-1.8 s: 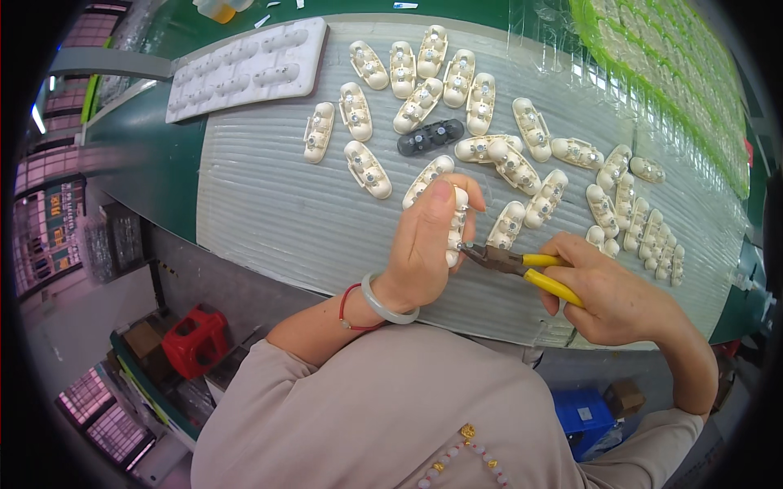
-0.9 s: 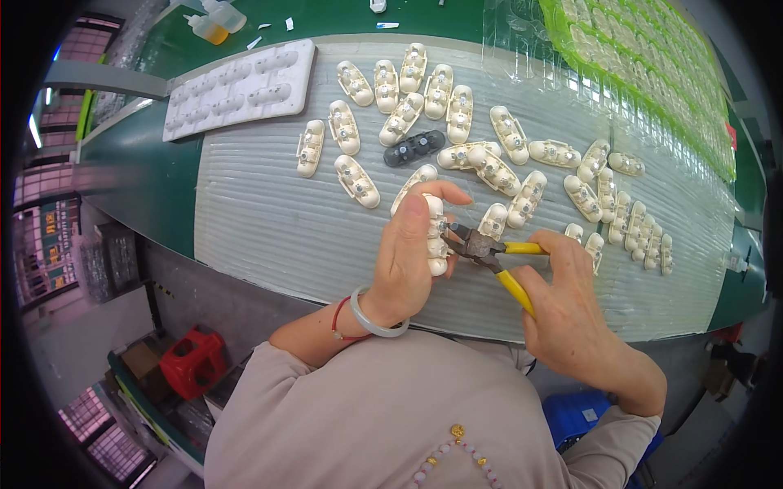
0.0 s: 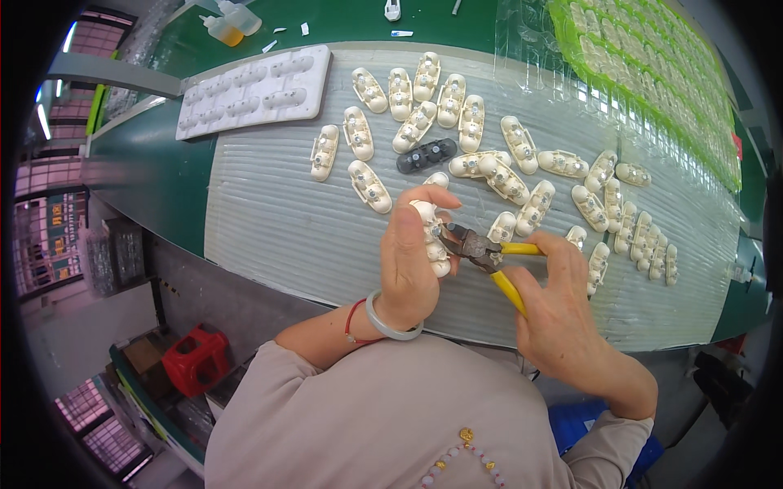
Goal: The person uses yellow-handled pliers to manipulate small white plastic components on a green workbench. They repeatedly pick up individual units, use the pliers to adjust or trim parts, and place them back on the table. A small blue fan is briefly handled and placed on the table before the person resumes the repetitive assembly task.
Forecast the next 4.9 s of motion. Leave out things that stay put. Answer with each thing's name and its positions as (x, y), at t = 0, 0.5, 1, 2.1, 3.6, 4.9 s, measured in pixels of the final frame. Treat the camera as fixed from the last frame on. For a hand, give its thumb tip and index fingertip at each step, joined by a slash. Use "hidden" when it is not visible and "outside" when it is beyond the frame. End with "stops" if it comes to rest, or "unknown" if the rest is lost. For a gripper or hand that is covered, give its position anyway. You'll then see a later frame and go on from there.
yellow-handled pliers: (488, 256) (484, 258) (469, 254) hidden hidden hidden
white oblong plastic component: (432, 237) (433, 236) (417, 231) hidden (749, 329) (761, 303)
left hand: (396, 202)/(449, 202) (403, 211)/(450, 201) (388, 209)/(428, 194) unknown
right hand: (530, 305)/(509, 271) (524, 307)/(504, 276) (504, 307)/(496, 271) (562, 223)/(596, 201) unknown

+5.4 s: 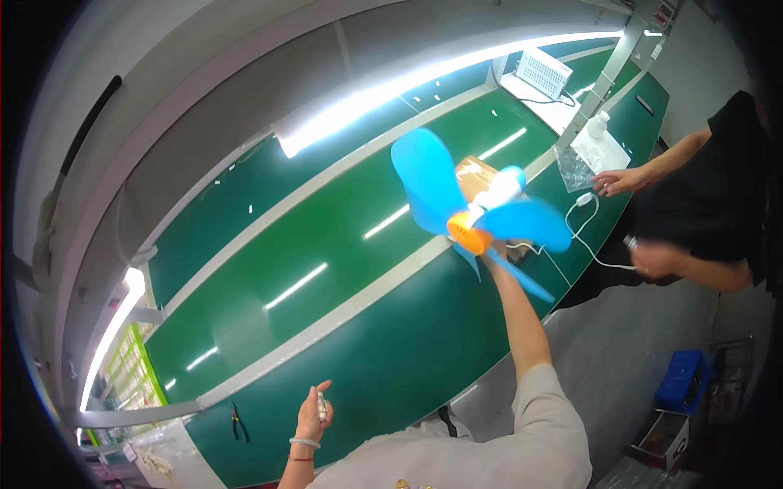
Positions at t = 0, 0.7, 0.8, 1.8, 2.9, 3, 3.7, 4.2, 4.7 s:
white oblong plastic component: (321, 406) (312, 401) (312, 400) (314, 396) (326, 407) (328, 408) (326, 425) (339, 412) (348, 410)
small blue fan with brown taped base: (480, 215) (448, 132) (445, 135) (457, 114) (445, 123) (445, 123) (445, 123) (445, 123) (454, 120)
left hand: (310, 387)/(329, 385) (304, 381)/(319, 381) (304, 380)/(319, 380) (306, 377)/(323, 378) (319, 387)/(339, 387) (321, 389)/(341, 387) (317, 406)/(331, 403) (328, 391)/(345, 392) (337, 393)/(355, 392)
right hand: (464, 223)/(475, 208) (441, 135)/(452, 129) (440, 135)/(451, 129) (443, 134)/(454, 120) (485, 265)/(497, 252) (480, 279)/(492, 266) (575, 201)/(582, 184) (581, 194)/(580, 187) (491, 171)/(505, 148)

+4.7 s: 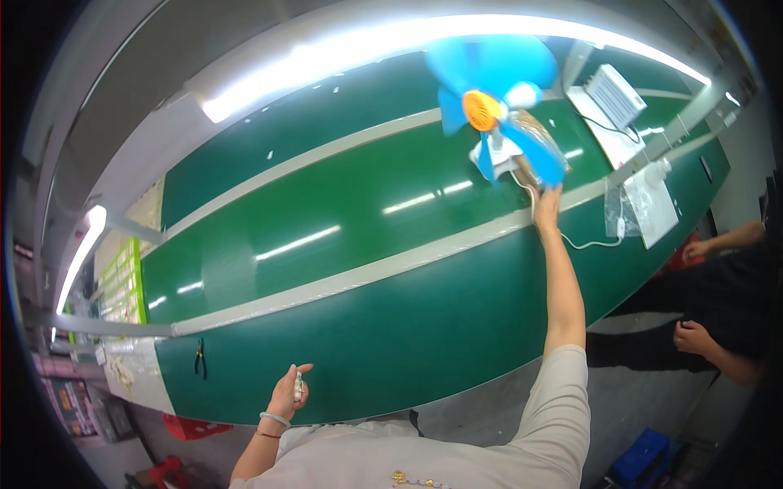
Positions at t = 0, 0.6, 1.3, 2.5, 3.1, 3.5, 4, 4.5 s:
white oblong plastic component: (298, 385) (293, 396) (223, 438) (129, 394) (121, 379) (125, 375) (127, 387) (116, 394)
small blue fan with brown taped base: (499, 120) (518, 114) (488, 136) stops
left hand: (292, 366)/(312, 369) (286, 378)/(304, 376) (213, 426)/(230, 424) (121, 385)/(128, 381) (116, 371)/(126, 375) (123, 373)/(135, 377) (125, 388)/(138, 391) (111, 389)/(122, 393)
right hand: (529, 186)/(551, 167) (556, 180)/(575, 171) (320, 370)/(333, 358) (152, 407)/(146, 397) (150, 402)/(147, 390) (146, 406)/(142, 394) (145, 403)/(140, 391) (150, 386)/(148, 386)

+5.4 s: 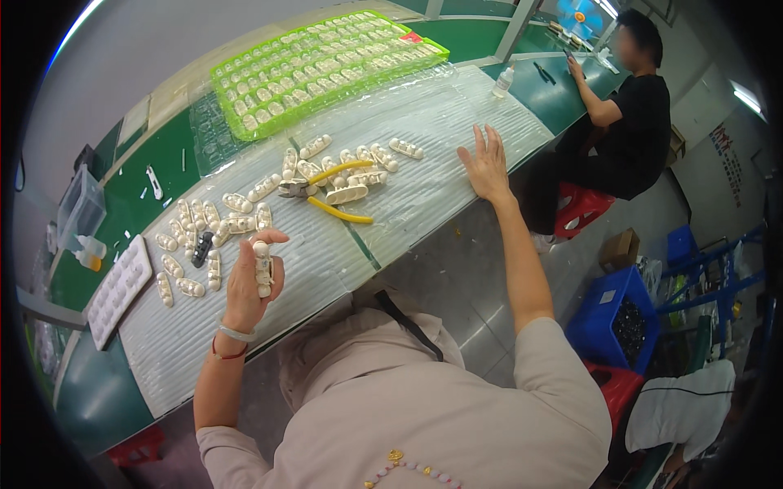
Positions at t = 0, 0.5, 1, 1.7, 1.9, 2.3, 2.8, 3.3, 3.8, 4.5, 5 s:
yellow-handled pliers: (313, 191) (313, 191) (307, 194) (319, 174) (310, 188) (319, 195) (358, 96) (321, 158) (356, 148) (292, 226) (285, 231)
white oblong plastic component: (263, 269) (264, 264) (258, 250) (236, 240) (245, 223) (260, 213) (277, 217) (297, 212) (294, 237) (252, 230) (248, 231)
white oblong plastic component: hidden hidden hidden hidden hidden hidden (340, 136) (328, 192) (319, 226) stops
white oblong plastic component: hidden hidden hidden (300, 175) (295, 198) (299, 205) (307, 207) stops
left hand: (237, 238)/(283, 242) (242, 236)/(275, 255) (233, 226)/(272, 239) (208, 221)/(246, 230) (217, 200)/(256, 209) (238, 184)/(272, 198) (255, 187)/(292, 205) (278, 179)/(319, 198) (288, 209)/(308, 232) (225, 214)/(260, 208) (223, 219)/(251, 210)
right hand: (458, 151)/(478, 126) (441, 163)/(445, 141) (331, 230)/(313, 179) (352, 189)/(319, 153) (350, 203)/(311, 169) (355, 208)/(318, 176) (366, 116)/(351, 107) (345, 184)/(323, 163) (374, 194)/(350, 159) (327, 248)/(296, 203) (325, 254)/(287, 208)

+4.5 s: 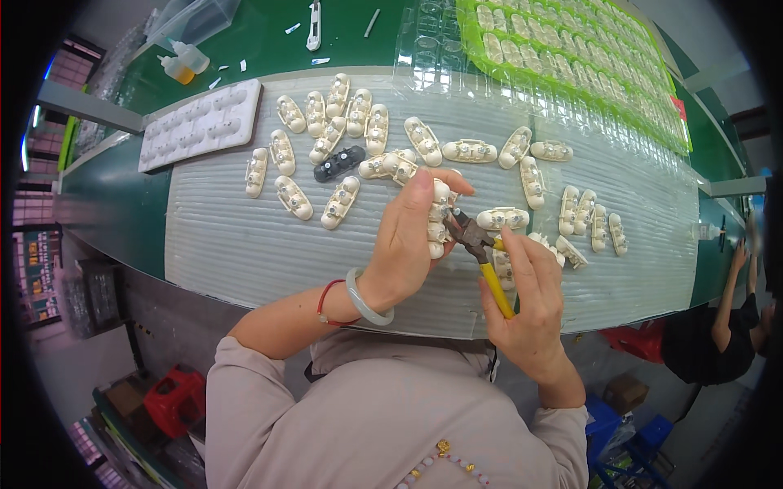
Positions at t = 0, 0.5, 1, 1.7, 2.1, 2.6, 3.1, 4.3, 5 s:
yellow-handled pliers: (485, 248) (472, 246) (475, 247) (457, 245) (429, 224) (400, 201) (414, 204) (485, 279) (532, 256)
white oblong plastic component: (438, 219) (433, 219) (433, 214) (407, 201) (367, 177) (344, 152) (366, 157) (449, 230) (432, 218)
left hand: (416, 170)/(464, 192) (412, 181)/(451, 186) (413, 185)/(444, 179) (402, 191)/(423, 169) (370, 163)/(386, 150) (330, 143)/(363, 133) (351, 142)/(384, 141) (432, 174)/(483, 207) (457, 186)/(477, 214)
right hand: (493, 287)/(511, 230) (486, 290)/(497, 228) (491, 300)/(496, 225) (486, 297)/(486, 225) (443, 276)/(481, 212) (436, 241)/(459, 204) (443, 261)/(455, 215) (487, 345)/(463, 317) (562, 277)/(570, 228)

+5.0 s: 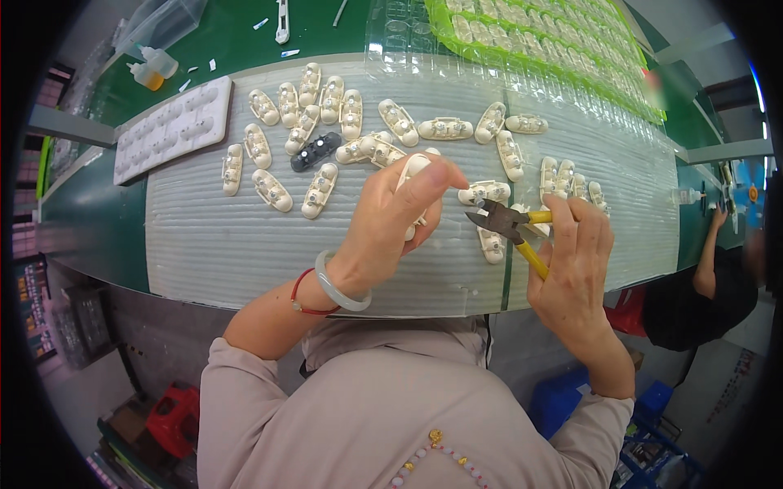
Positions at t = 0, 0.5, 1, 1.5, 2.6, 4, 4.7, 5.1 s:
yellow-handled pliers: (516, 227) (501, 230) (508, 216) (505, 215) (475, 205) (541, 172) (538, 146) (421, 241)
white oblong plastic component: (415, 196) (426, 205) (427, 206) (438, 219) (423, 207) hidden (445, 13) (445, 13)
white oblong plastic component: (272, 191) (272, 191) (272, 191) (272, 191) (272, 191) (272, 191) (275, 197) (290, 218)
left hand: (437, 161)/(458, 190) (402, 150)/(461, 188) (426, 161)/(471, 188) (436, 180)/(477, 191) (433, 200)/(449, 181) outside/(447, 9) (277, 219)/(265, 182) (297, 244)/(283, 214)
right hand: (548, 247)/(551, 197) (524, 251)/(536, 203) (552, 231)/(546, 188) (556, 221)/(545, 184) (514, 212)/(516, 172) (558, 204)/(561, 160) (532, 169)/(540, 124) (425, 277)/(433, 257)

